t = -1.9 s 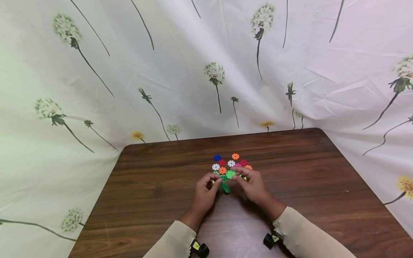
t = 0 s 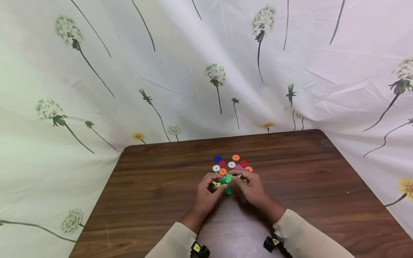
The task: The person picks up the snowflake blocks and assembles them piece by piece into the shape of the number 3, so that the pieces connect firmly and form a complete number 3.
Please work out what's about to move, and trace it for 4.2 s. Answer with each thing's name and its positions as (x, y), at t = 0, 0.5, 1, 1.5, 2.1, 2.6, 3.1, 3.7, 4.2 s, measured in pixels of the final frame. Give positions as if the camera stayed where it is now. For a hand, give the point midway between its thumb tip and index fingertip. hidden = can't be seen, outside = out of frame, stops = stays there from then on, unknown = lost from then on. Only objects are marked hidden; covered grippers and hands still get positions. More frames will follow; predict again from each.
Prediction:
right hand: (222, 175) (220, 177) (225, 172) (230, 170) (231, 173) stops

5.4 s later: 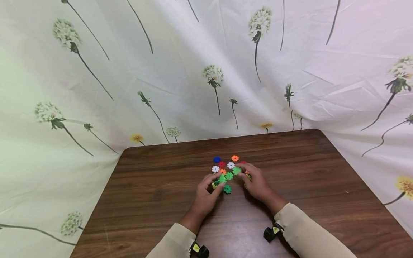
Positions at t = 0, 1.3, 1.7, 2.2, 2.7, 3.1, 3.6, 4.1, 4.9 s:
light green snowflake block: (236, 171) (229, 175) (227, 177) (226, 178) (226, 179) (225, 177) (225, 177) (220, 176) (216, 174)
left hand: (215, 178) (217, 179) (216, 180) (216, 180) (217, 180) (215, 179) (215, 178) (211, 174) (207, 173)
right hand: (228, 170) (221, 174) (220, 177) (220, 178) (220, 179) (219, 175) (219, 175) (222, 174) (219, 177)

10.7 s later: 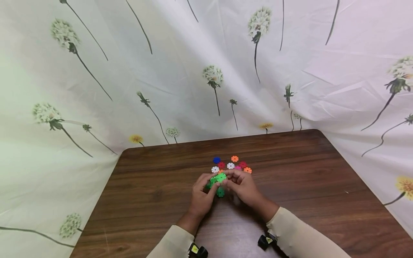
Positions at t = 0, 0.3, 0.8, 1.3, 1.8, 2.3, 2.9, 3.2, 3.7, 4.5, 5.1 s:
light green snowflake block: hidden hidden hidden hidden hidden (247, 186) (248, 185) (248, 186) (248, 186) (240, 181) (236, 176)
right hand: (214, 177) (216, 176) (218, 173) (215, 176) (222, 173) (238, 178) (239, 186) (239, 187) (239, 186) (232, 181) (228, 178)

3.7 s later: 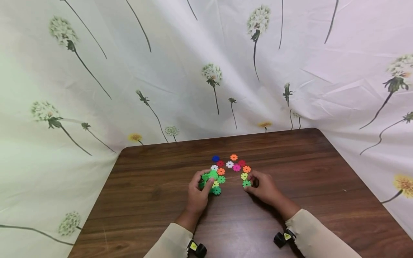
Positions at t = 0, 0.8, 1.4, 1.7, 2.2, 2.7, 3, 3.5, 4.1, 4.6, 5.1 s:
light green snowflake block: (247, 184) (239, 180) (234, 174) (231, 173) (225, 169) (223, 170) (222, 170) (221, 172) (221, 173) (221, 173) (217, 174)
right hand: (238, 185) (231, 180) (227, 177) (224, 174) (218, 170) (215, 171) (214, 171) (214, 173) (214, 174) (213, 173) (210, 173)

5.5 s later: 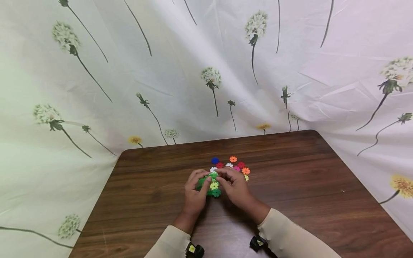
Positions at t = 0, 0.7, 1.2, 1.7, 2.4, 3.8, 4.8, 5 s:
right hand: (207, 174) (212, 176) (212, 180) (212, 182) (214, 183) (209, 173) stops

